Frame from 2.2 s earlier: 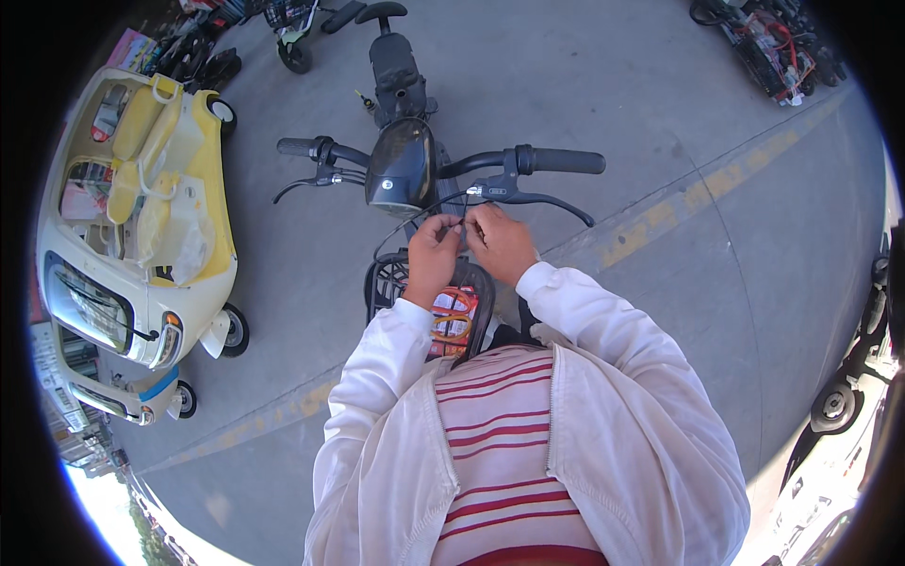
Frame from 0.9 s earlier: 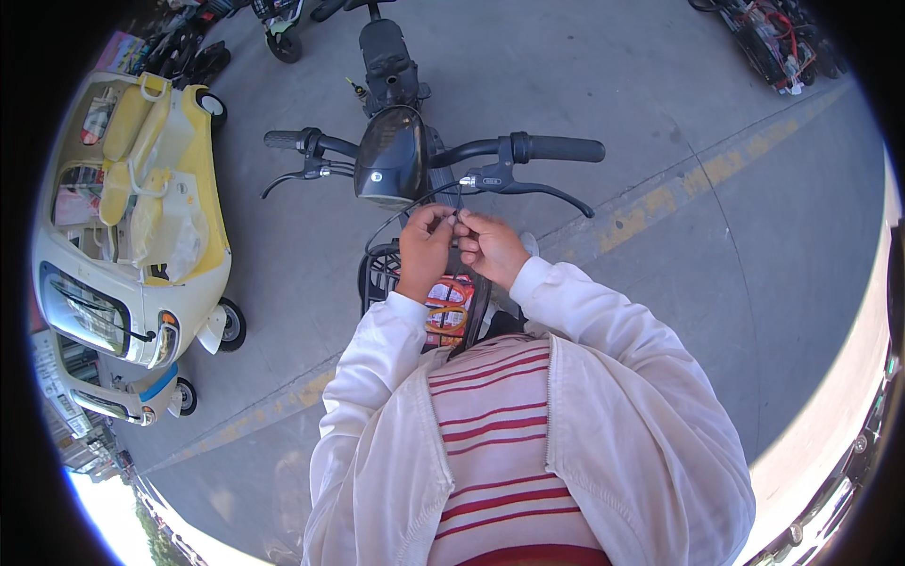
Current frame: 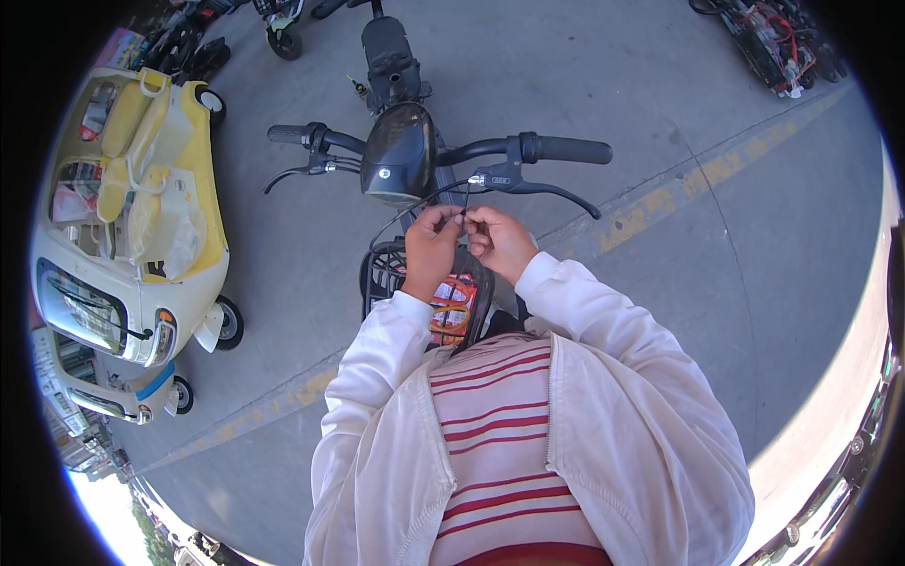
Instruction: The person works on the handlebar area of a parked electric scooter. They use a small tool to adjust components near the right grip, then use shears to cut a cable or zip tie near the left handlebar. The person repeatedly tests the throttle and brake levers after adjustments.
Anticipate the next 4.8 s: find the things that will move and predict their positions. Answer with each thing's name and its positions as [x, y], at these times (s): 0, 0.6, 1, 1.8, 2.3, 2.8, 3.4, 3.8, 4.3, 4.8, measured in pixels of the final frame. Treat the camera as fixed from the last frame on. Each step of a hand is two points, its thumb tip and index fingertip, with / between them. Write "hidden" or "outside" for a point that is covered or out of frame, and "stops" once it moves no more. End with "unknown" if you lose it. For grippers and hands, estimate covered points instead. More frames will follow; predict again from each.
roll of black electrical tape: hidden hidden hidden [415, 318] [409, 329] [416, 328] [438, 330] [428, 341] [429, 351] [429, 355]
left hand: [458, 217]/[460, 213] [445, 215]/[446, 207] [382, 291]/[378, 281] [422, 340]/[416, 328] [422, 345]/[414, 335] [430, 342]/[423, 330] [435, 343]/[439, 335] [427, 348]/[424, 361] [433, 364]/[418, 334] [432, 371]/[431, 325]
right hand: [472, 211]/[473, 216] [471, 209]/[459, 208] [462, 205]/[457, 210] [422, 311]/[412, 300] [428, 319]/[410, 313] [424, 322]/[426, 314] [443, 307]/[443, 300] [433, 307]/[436, 307] [435, 290]/[435, 292] [423, 291]/[426, 294]

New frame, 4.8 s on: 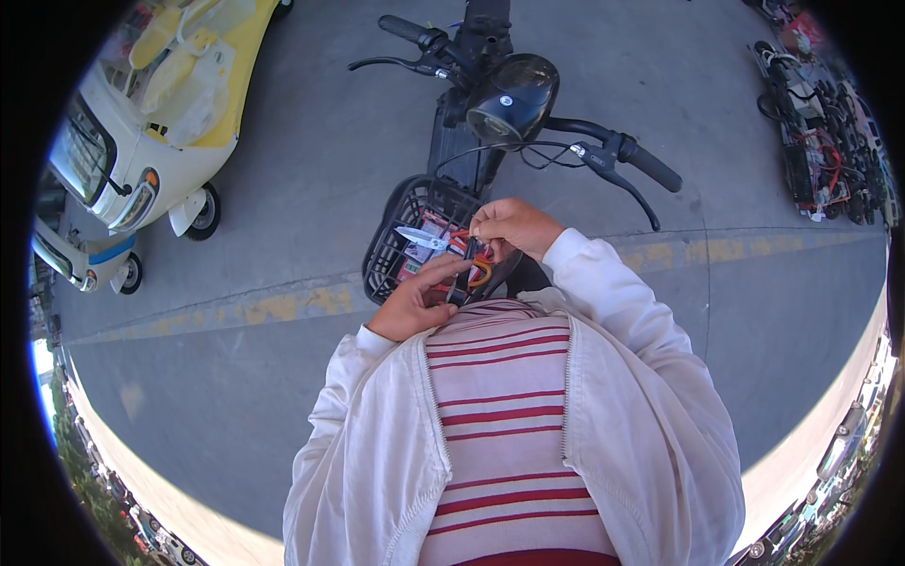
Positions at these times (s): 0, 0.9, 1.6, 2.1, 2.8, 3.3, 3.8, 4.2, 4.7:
orange-handled scissors: [443, 245] [471, 246] [477, 289] [461, 246] [468, 257] stops
roll of black electrical tape: [457, 294] [385, 277] [403, 302] [389, 297] [437, 312] [447, 252] hidden hidden hidden
short strip of black tape: [471, 250] [382, 252] [410, 270] [377, 270] [456, 268] [516, 219] [531, 216] [542, 203] [541, 193]
left hand: [453, 313]/[472, 264] [390, 292]/[382, 240] [410, 317]/[413, 257] [395, 312]/[377, 258] [443, 330]/[458, 279] [455, 264]/[445, 231] [514, 217]/[524, 213] [533, 200]/[532, 202] [536, 194]/[527, 195]
right hand: [475, 229]/[473, 234] [469, 268]/[488, 241] [473, 307]/[487, 290] [473, 265]/[475, 243] [456, 268]/[454, 269] [521, 216]/[513, 218] [541, 214]/[528, 213] [565, 203]/[551, 200] [550, 196]/[545, 197]

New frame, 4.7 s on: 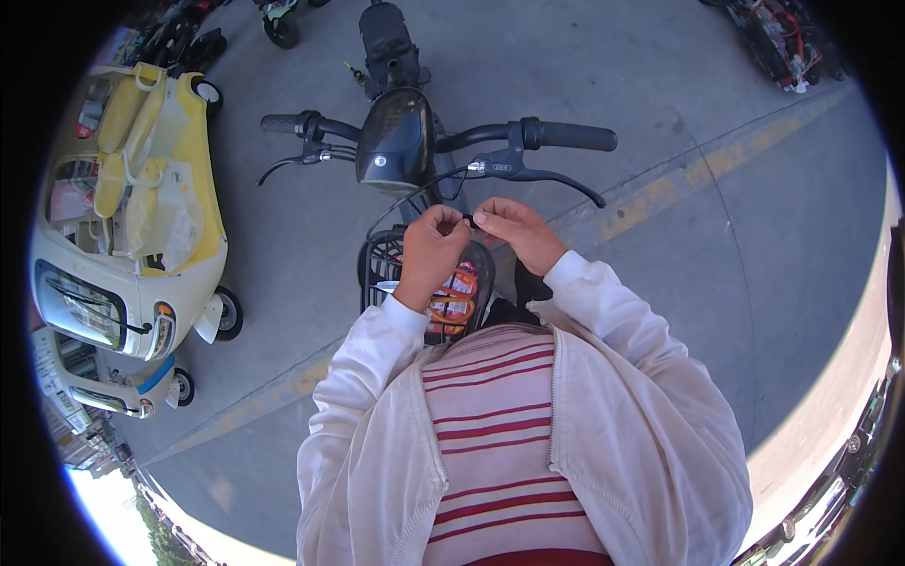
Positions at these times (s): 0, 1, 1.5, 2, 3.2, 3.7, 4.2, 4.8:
short strip of black tape: [470, 219] [460, 194] [463, 195] [467, 200] [461, 192] [461, 192] [464, 198] [467, 199]
left hand: [466, 222]/[461, 224] [454, 201]/[453, 192] [458, 202]/[457, 195] [463, 207]/[459, 198] [456, 194]/[451, 190] [462, 198]/[449, 186] [463, 209]/[457, 197] [461, 202]/[459, 197]
right hand: [477, 221]/[475, 222] [465, 196]/[464, 197] [468, 198]/[467, 198] [469, 205]/[475, 205] [467, 194]/[463, 196] [471, 194]/[471, 195] [468, 194]/[468, 194] [471, 204]/[469, 198]

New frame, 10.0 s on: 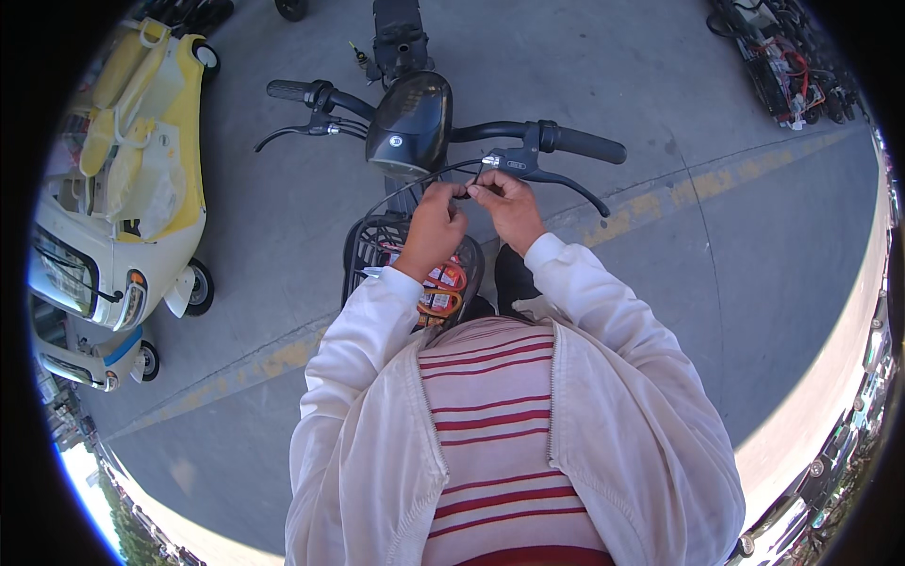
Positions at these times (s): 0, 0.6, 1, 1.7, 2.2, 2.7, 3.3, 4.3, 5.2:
orange-handled scissors: [436, 290] [436, 290] [436, 290] [436, 290] [436, 290] [436, 290] [412, 285] [540, 290] [741, 181]
roll of black electrical tape: hidden hidden hidden hidden hidden hidden [372, 305] [519, 313] [715, 206]
thin black wire: [475, 177] [474, 176] [471, 178] [453, 176] [461, 177] [469, 171] [469, 171] [469, 171] hidden
left hand: [462, 207]/[462, 193] [464, 199]/[460, 191] [452, 193]/[458, 191] [415, 236]/[412, 213] [395, 220]/[382, 189] [413, 218]/[409, 200] [381, 302]/[373, 291] [523, 337]/[511, 293] [603, 168]/[596, 171]
right hand: [472, 191]/[471, 190] [471, 186]/[469, 190] [470, 189]/[459, 182] [448, 182]/[444, 184] [458, 187]/[454, 189] [497, 205]/[487, 203] [455, 286]/[454, 271] [526, 316]/[515, 294] [726, 194]/[706, 192]

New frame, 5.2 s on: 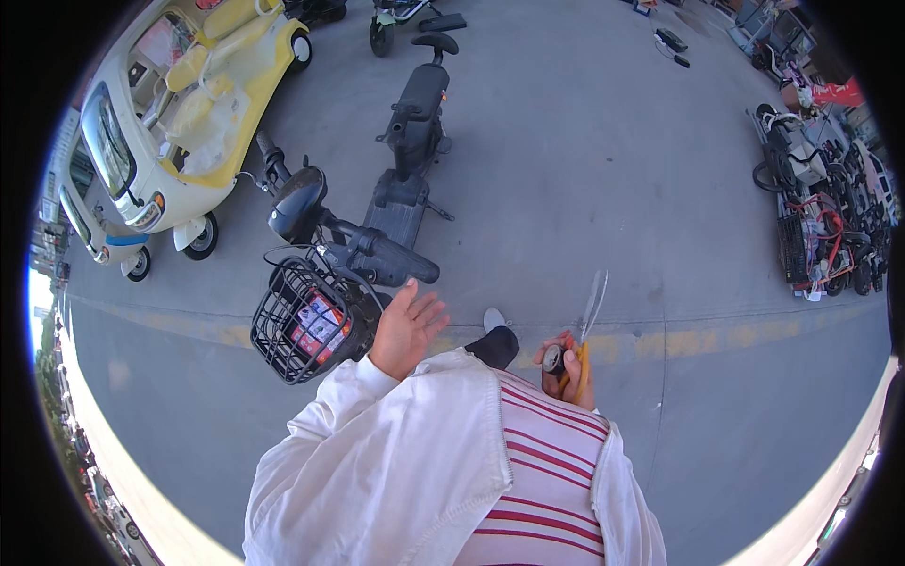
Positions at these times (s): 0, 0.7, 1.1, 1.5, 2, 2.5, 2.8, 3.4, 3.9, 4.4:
black electric scooter: [361, 212] [376, 196] [365, 213] [352, 219] [335, 233] [342, 237] [341, 245] [344, 253] stops
orange-handled scissors: [585, 340] [563, 132] [505, 88] [430, 86] [234, 128] [216, 180] [220, 180] stops
roll of black electrical tape: [553, 359] [556, 161] [511, 114] [445, 105] hidden hidden hidden hidden hidden hidden
left hand: [411, 282]/[426, 285] [404, 262]/[394, 275] [397, 273]/[359, 317] [400, 269]/[382, 299] [401, 260]/[385, 286] [404, 253]/[376, 288] [397, 263]/[374, 297] [391, 274]/[385, 292] [395, 274]/[373, 305] [388, 272]/[381, 292]
right hand: [571, 350]/[554, 342] [556, 160]/[553, 158] [506, 105]/[506, 114] [435, 98]/[437, 106] [247, 134]/[239, 127] [227, 178]/[220, 176] [229, 177]/[225, 175] stops

